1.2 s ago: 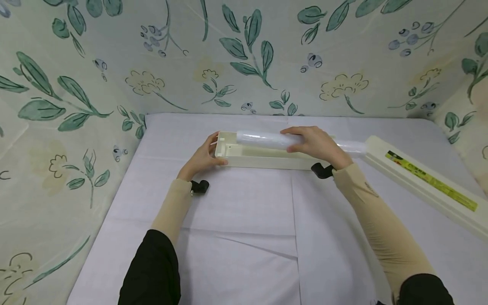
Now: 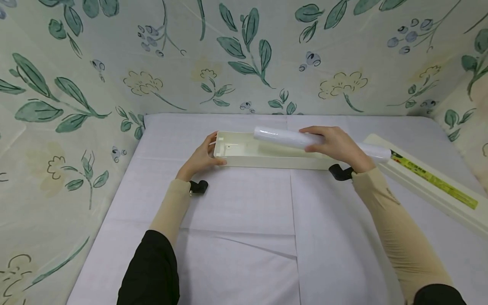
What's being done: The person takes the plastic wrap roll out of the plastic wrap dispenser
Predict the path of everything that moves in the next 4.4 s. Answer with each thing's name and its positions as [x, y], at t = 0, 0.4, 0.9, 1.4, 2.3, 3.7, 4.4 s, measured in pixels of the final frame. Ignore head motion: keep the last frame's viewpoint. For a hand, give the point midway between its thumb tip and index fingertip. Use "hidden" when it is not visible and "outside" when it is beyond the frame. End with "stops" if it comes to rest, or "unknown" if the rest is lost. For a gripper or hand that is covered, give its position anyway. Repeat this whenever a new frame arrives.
plastic wrap roll: [321, 143] [332, 144] [345, 145] [355, 148] [371, 152] [398, 158] [415, 168]
right hand: [308, 141] [318, 140] [329, 141] [338, 142] [353, 146] [381, 150] [395, 156]

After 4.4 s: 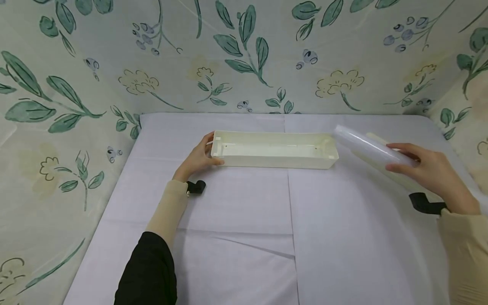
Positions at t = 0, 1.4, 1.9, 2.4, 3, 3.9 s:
plastic wrap roll: [412, 167] [423, 180] [419, 184] [415, 187] [410, 190] [404, 195]
right hand: [392, 155] [408, 167] [407, 172] [402, 175] [398, 179] [393, 184]

